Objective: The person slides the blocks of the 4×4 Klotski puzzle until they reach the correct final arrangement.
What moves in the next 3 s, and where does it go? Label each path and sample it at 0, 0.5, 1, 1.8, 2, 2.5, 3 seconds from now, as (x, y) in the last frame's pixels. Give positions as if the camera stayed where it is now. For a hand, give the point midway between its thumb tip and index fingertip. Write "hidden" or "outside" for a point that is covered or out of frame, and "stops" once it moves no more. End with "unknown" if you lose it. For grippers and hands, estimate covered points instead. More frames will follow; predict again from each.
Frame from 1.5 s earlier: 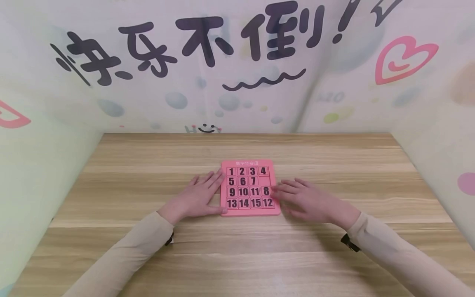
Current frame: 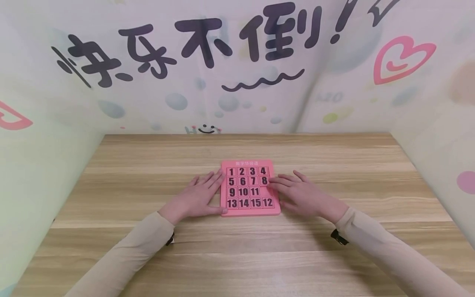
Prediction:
pink number 12 tile: (268, 203) (268, 203) (267, 203) (267, 198) (266, 193) stops
right hand: (271, 193) (272, 195) (274, 206) (274, 210) (273, 205) stops

